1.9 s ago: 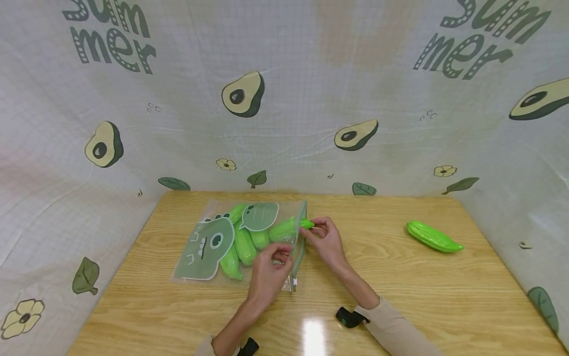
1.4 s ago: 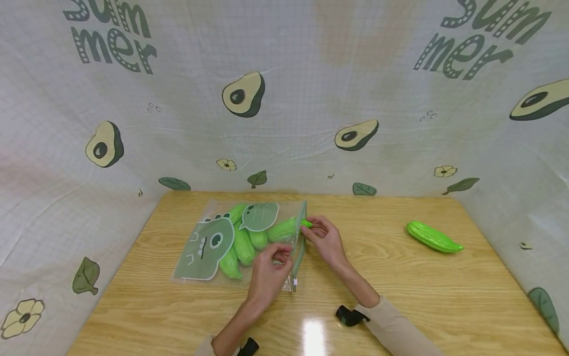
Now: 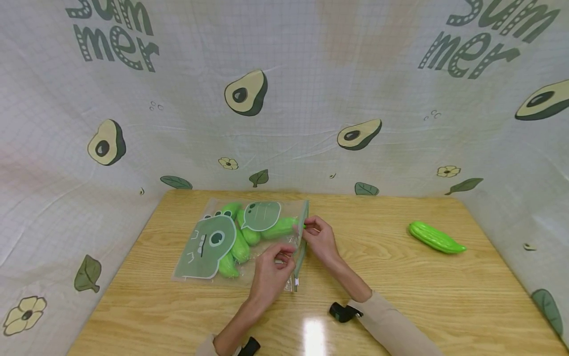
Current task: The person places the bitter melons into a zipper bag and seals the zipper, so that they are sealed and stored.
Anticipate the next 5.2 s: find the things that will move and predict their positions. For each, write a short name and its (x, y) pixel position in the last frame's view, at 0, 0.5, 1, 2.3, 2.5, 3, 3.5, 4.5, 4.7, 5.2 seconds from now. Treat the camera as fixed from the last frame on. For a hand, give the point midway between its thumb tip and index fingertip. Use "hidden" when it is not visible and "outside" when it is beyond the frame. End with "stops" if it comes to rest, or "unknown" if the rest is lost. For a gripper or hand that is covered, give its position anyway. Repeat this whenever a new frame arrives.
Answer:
green bitter melon: (281, 227) (277, 224) (269, 219) (263, 217) stops
right hand: (300, 228) (297, 227) (293, 226) (286, 221) (285, 221) (283, 221) (285, 223) (301, 228) (304, 229) (315, 230)

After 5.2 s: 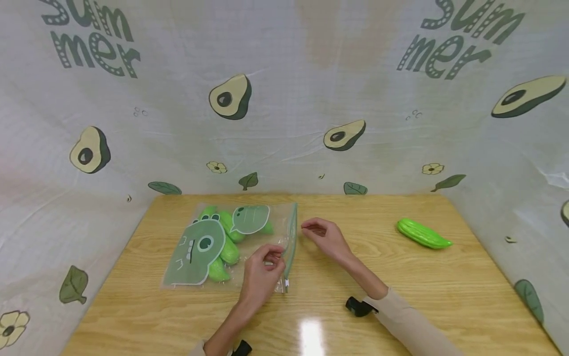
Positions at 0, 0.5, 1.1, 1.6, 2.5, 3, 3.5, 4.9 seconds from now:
right hand: (304, 231) (316, 232) (329, 233) (342, 233) (372, 232) (391, 226) (412, 222) (418, 227)

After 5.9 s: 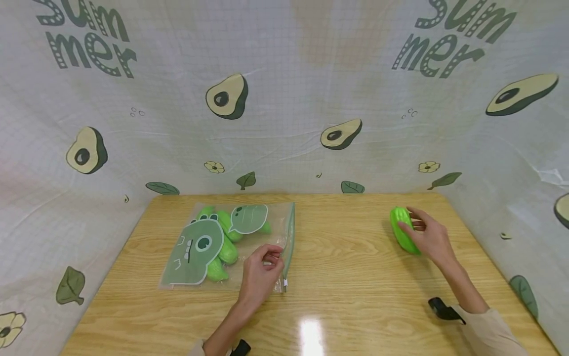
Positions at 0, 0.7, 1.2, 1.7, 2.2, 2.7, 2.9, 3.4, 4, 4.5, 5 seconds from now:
green bitter melon: (405, 229) (391, 226) (379, 225) (367, 225) (353, 225) (341, 224) (335, 224) (321, 226) (305, 226) (296, 226) (292, 230)
right hand: (409, 218) (398, 212) (388, 213) (377, 214) (365, 215) (353, 214) (348, 215) (333, 217) (317, 216) (307, 217) (303, 220)

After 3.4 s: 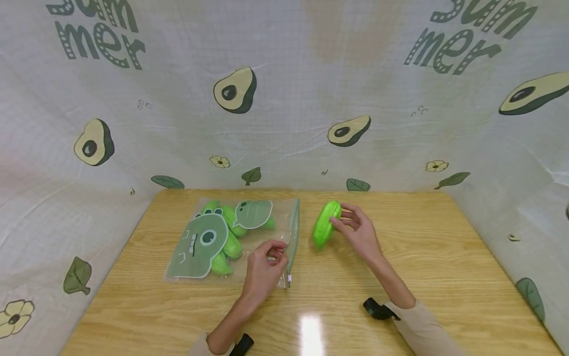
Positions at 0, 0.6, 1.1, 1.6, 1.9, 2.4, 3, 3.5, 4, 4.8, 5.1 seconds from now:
green bitter melon: (326, 223) (310, 222) (302, 222) (297, 226) (294, 227) (292, 226) (285, 228) (282, 231) (277, 235) (269, 237) (266, 238)
right hand: (339, 215) (323, 213) (312, 214) (308, 216) (305, 217) (303, 217) (297, 222) (295, 229) (291, 233) (286, 234) (284, 233)

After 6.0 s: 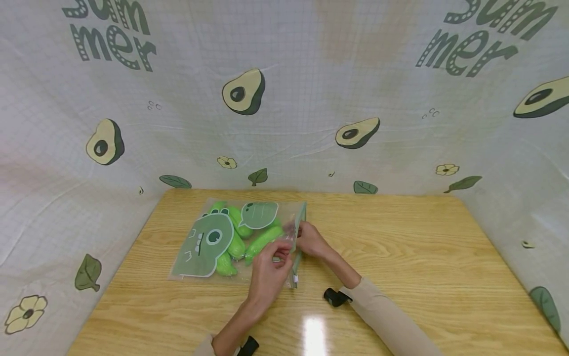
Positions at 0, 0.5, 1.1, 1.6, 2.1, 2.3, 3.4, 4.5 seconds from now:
left hand: (292, 257) (292, 258) (293, 257) (294, 259) (292, 266) (290, 271) (290, 303) (299, 308)
right hand: (287, 236) (284, 235) (293, 235) (301, 237) (309, 240) (312, 243) (313, 272) (297, 295)

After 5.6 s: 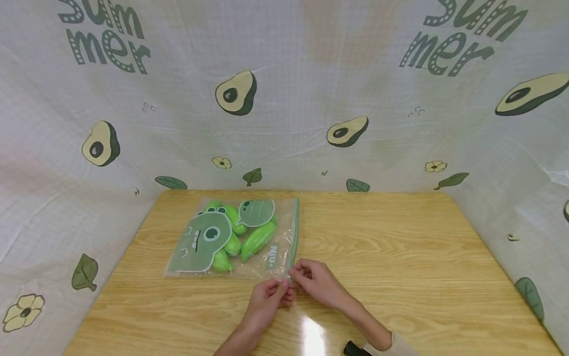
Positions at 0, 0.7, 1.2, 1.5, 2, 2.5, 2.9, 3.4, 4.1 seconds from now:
right hand: (291, 280) (292, 272) (293, 266) (293, 262) (293, 255) (294, 248) (294, 243) (294, 238) (293, 229)

